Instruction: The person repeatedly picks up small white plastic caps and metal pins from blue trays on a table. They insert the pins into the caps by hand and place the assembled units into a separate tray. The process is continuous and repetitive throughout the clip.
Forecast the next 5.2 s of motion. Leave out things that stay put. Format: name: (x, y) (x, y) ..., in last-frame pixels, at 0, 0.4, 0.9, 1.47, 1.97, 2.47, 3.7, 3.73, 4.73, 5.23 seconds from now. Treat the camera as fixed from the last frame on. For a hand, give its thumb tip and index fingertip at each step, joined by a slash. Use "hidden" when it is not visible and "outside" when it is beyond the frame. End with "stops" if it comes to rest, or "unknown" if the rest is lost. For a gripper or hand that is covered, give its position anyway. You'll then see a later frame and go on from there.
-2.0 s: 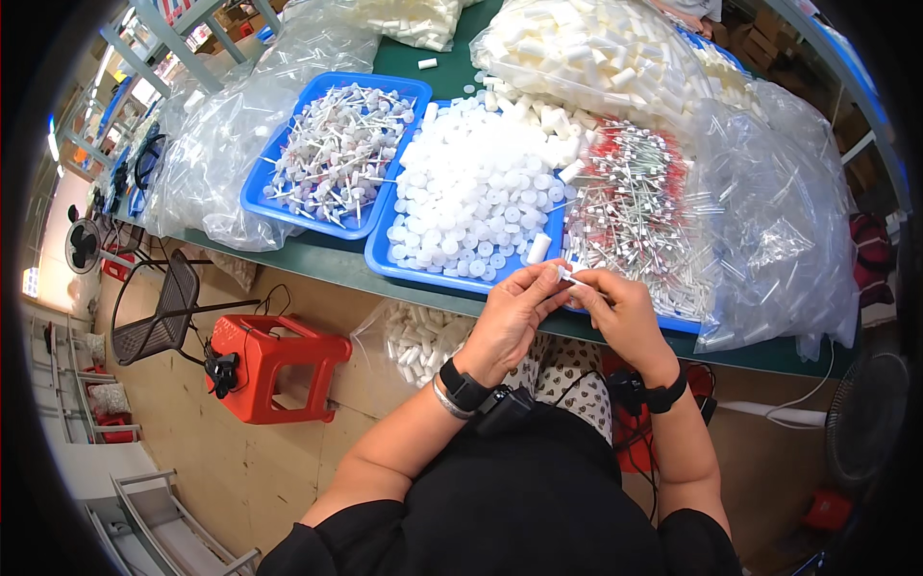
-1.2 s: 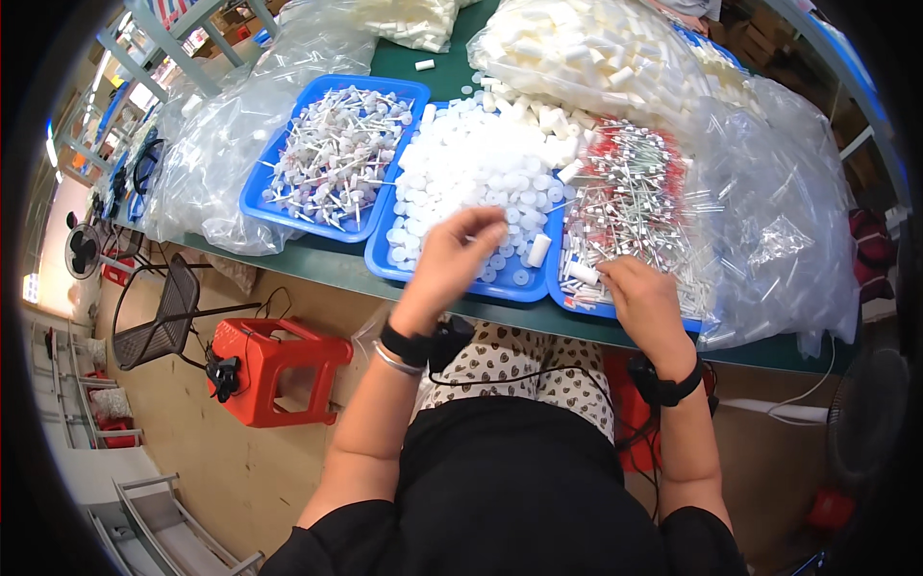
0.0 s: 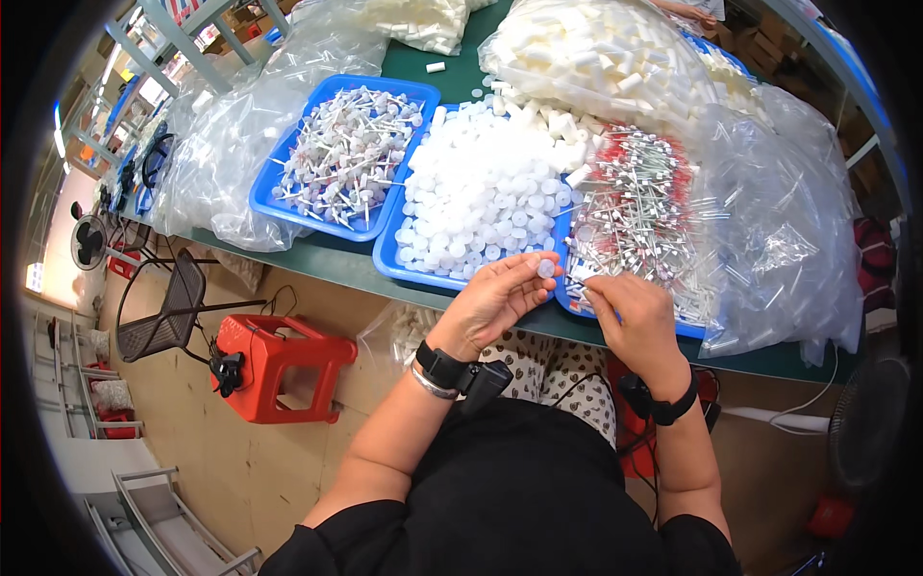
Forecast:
white round plastic cap: (545, 268) (545, 267) (556, 270) (568, 277) (571, 275) (542, 259) (567, 277) (566, 276) hidden hidden
metal pin with red tip: (584, 287) (593, 282) (590, 283) (579, 285) (578, 281) (564, 272) (575, 283) (575, 282) hidden hidden
left hand: (533, 258)/(553, 257) (535, 259)/(552, 256) (546, 266)/(556, 258) (556, 273)/(571, 269) (554, 272)/(571, 271) (529, 252)/(543, 256) (557, 275)/(571, 269) (553, 272)/(567, 267) (521, 261)/(522, 248) (524, 253)/(528, 242)
right hand: (593, 295)/(596, 286) (598, 290)/(601, 290) (603, 289)/(608, 288) (590, 292)/(591, 288) (588, 285)/(586, 285) (586, 294)/(593, 293) (586, 281)/(574, 285) (587, 280)/(574, 280) (575, 253)/(580, 247) (596, 281)/(603, 277)

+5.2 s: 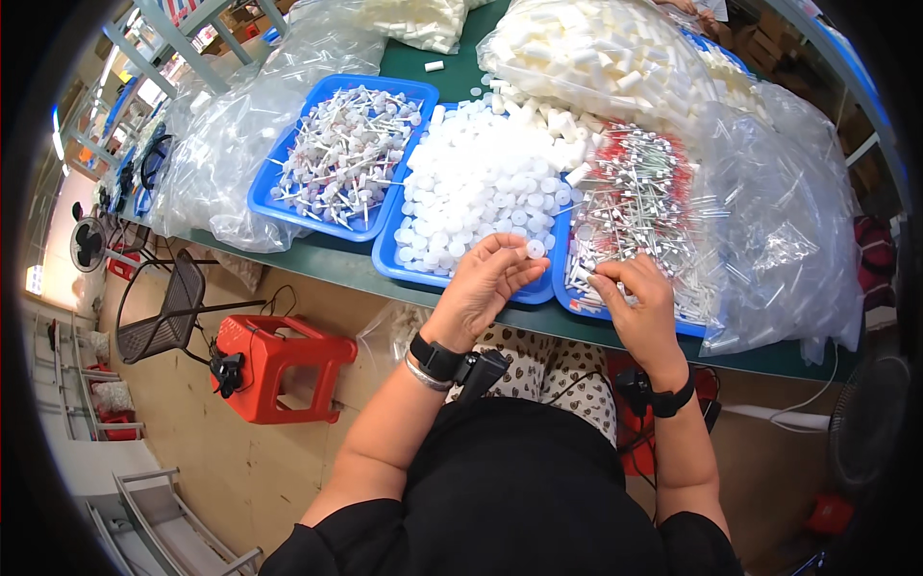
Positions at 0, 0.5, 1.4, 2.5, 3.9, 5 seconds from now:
white round plastic cap: (535, 249) (550, 264) (554, 268) (557, 272) (538, 260) (558, 272)
metal pin with red tip: (594, 275) (584, 291) (582, 288) (582, 290) (563, 273) (574, 279)
left hand: (523, 251)/(527, 241) (533, 253)/(558, 262) (543, 264)/(558, 271) (538, 262)/(561, 271) (526, 255)/(541, 258) (546, 270)/(561, 265)
right hand: (596, 280)/(602, 275) (588, 295)/(594, 291) (589, 292)/(595, 295) (590, 302)/(598, 303) (584, 286)/(591, 290) (583, 283)/(586, 281)

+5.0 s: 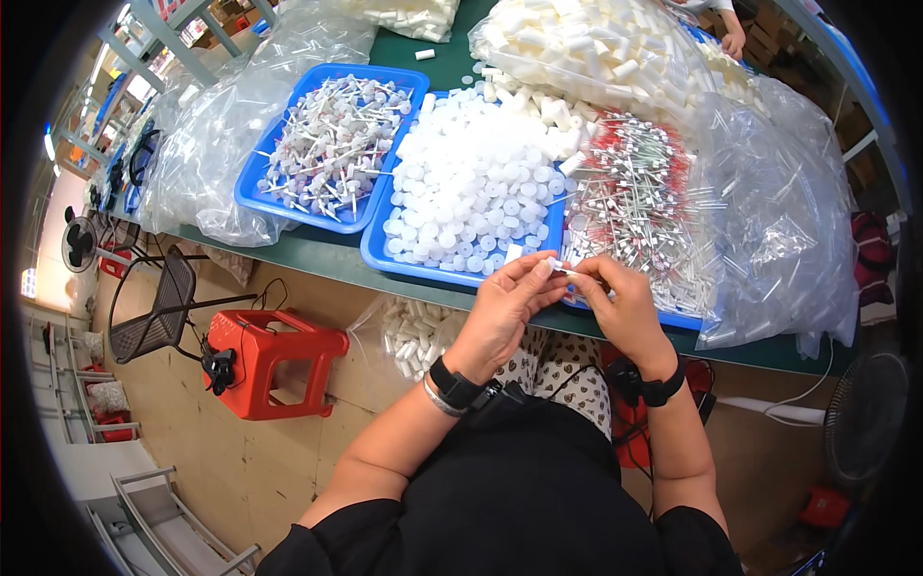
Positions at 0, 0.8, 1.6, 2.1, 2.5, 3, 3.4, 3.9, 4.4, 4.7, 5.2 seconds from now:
white round plastic cap: hidden hidden hidden hidden (541, 263) (545, 263) (549, 268) (569, 281) (535, 259) (534, 260) (532, 251)
metal pin with red tip: hidden hidden hidden hidden (576, 289) (580, 291) (583, 286) (579, 287) (558, 280) (556, 273) (554, 260)
left hand: (540, 262)/(555, 257) (478, 215)/(479, 207) (507, 238)/(514, 229) (522, 227)/(519, 219) (521, 252)/(548, 261) (534, 262)/(550, 263) (535, 264)/(552, 267) (559, 282)/(577, 281) (520, 256)/(538, 254) (522, 257)/(539, 252) (521, 248)/(537, 239)
right hand: (578, 275)/(581, 273) (622, 263)/(622, 254) (598, 258)/(600, 245) (611, 259)/(617, 253) (590, 290)/(595, 285) (595, 289)/(599, 285) (596, 290)/(601, 284) (583, 289)/(574, 295) (599, 260)/(596, 256) (593, 253)/(593, 252) (592, 275)/(596, 268)

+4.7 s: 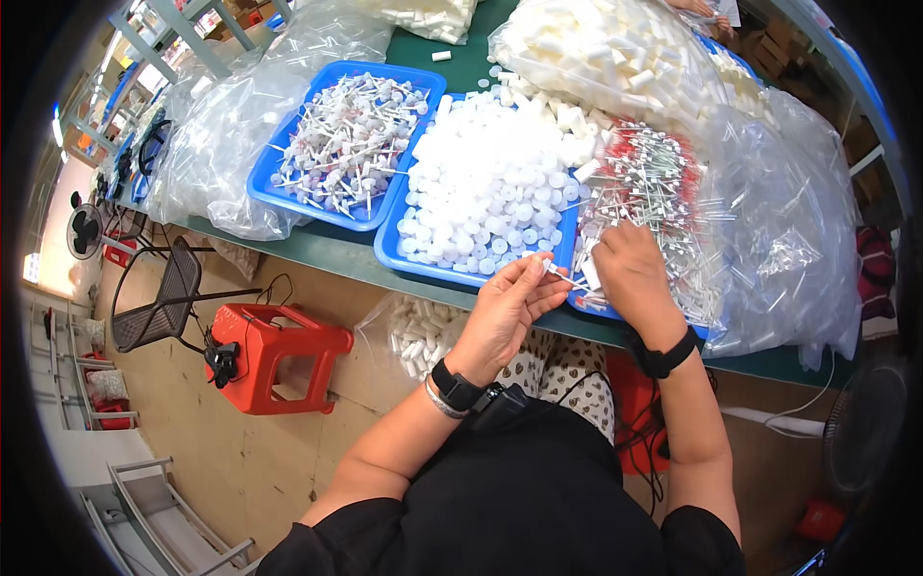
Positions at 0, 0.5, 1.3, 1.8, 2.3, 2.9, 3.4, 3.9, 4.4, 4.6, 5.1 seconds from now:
white round plastic cap: (547, 264) (546, 255) (545, 256) (554, 263) (570, 280) hidden hidden hidden hidden hidden hidden
left hand: (535, 261)/(551, 256) (535, 251)/(550, 244) (531, 251)/(548, 248) (545, 260)/(560, 254) (560, 274)/(578, 276) (481, 241)/(497, 233) (512, 317)/(518, 322) (505, 333)/(514, 327) (520, 249)/(517, 232) (521, 254)/(528, 235) (511, 243)/(519, 228)
right hand: (604, 259)/(604, 258) (603, 281)/(607, 274) (603, 280)/(611, 275) (597, 283)/(603, 278) (577, 296)/(581, 283) (670, 553)/(670, 528) (691, 518)/(691, 511) (659, 337)/(659, 333) (659, 312)/(659, 305) (629, 295)/(628, 295) (646, 274)/(646, 263)

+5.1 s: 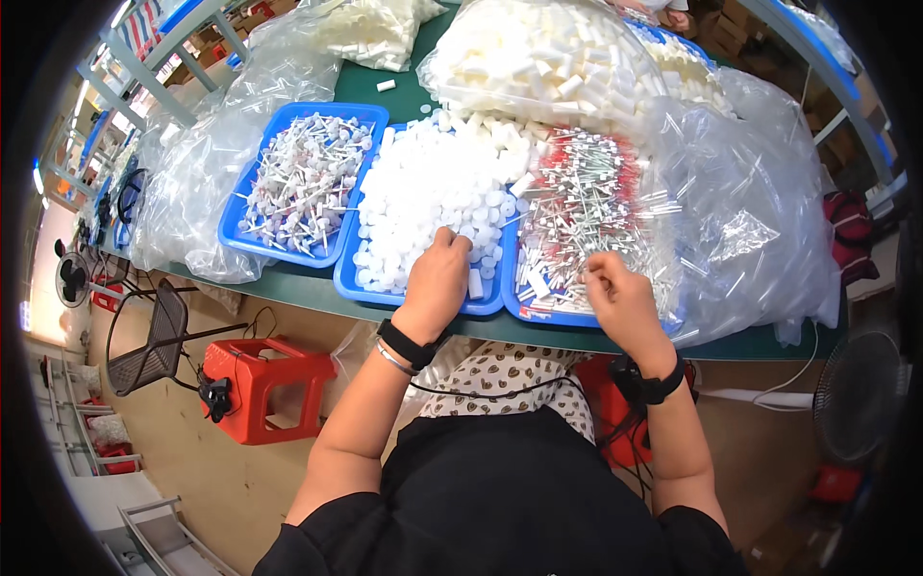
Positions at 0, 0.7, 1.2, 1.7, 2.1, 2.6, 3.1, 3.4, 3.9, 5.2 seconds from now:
white round plastic cap: hidden (570, 292) (567, 290) (570, 295) (573, 298) (518, 264) (528, 272) (532, 270) (529, 270) (515, 274)
metal pin with red tip: hidden (622, 281) (611, 284) (595, 309) (581, 303) (536, 278) (550, 287) (553, 283) (554, 283) (535, 286)
left hand: (460, 262)/(466, 247) (556, 281)/(576, 280) (552, 281)/(569, 278) (557, 288)/(571, 284) (559, 297)/(576, 295) (508, 260)/(521, 259) (518, 267)/(530, 266) (518, 264)/(532, 264) (519, 266)/(531, 265) (503, 270)/(517, 269)
right hand: (591, 277)/(590, 266) (620, 283)/(616, 278) (614, 285)/(612, 281) (588, 310)/(588, 303) (587, 311)/(586, 300) (600, 308)/(604, 309) (580, 296)/(587, 291) (580, 296)/(585, 288) (582, 298)/(588, 291) (603, 300)/(609, 302)

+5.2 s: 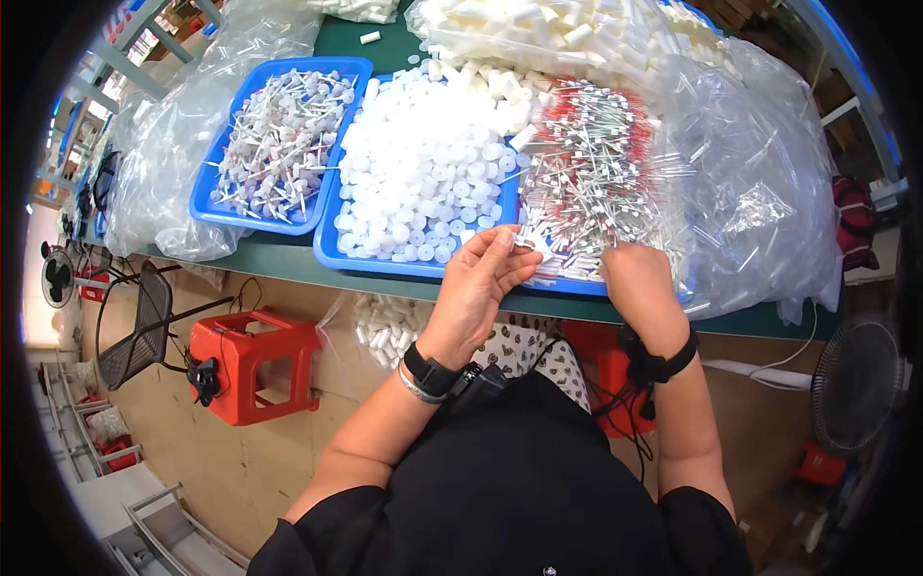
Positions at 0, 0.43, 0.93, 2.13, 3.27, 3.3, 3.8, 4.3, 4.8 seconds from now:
white round plastic cap: (516, 238) (540, 242) (544, 250) hidden hidden hidden hidden hidden hidden
metal pin with red tip: (538, 251) (562, 254) (565, 260) hidden hidden hidden hidden hidden hidden
left hand: (502, 233)/(517, 232) (528, 236)/(540, 234) (534, 242)/(547, 240) (396, 163)/(398, 151) (443, 246)/(459, 230) (442, 246)/(459, 229) (458, 218)/(463, 212) (510, 216)/(532, 219) (512, 221)/(536, 227)
right hand: (608, 267)/(614, 269) (592, 273)/(599, 266) (589, 274)/(594, 265) (610, 240)/(609, 223) (583, 254)/(579, 253) (580, 253)/(575, 252) (567, 235)/(564, 222) (570, 244)/(578, 240) (582, 247)/(588, 242)

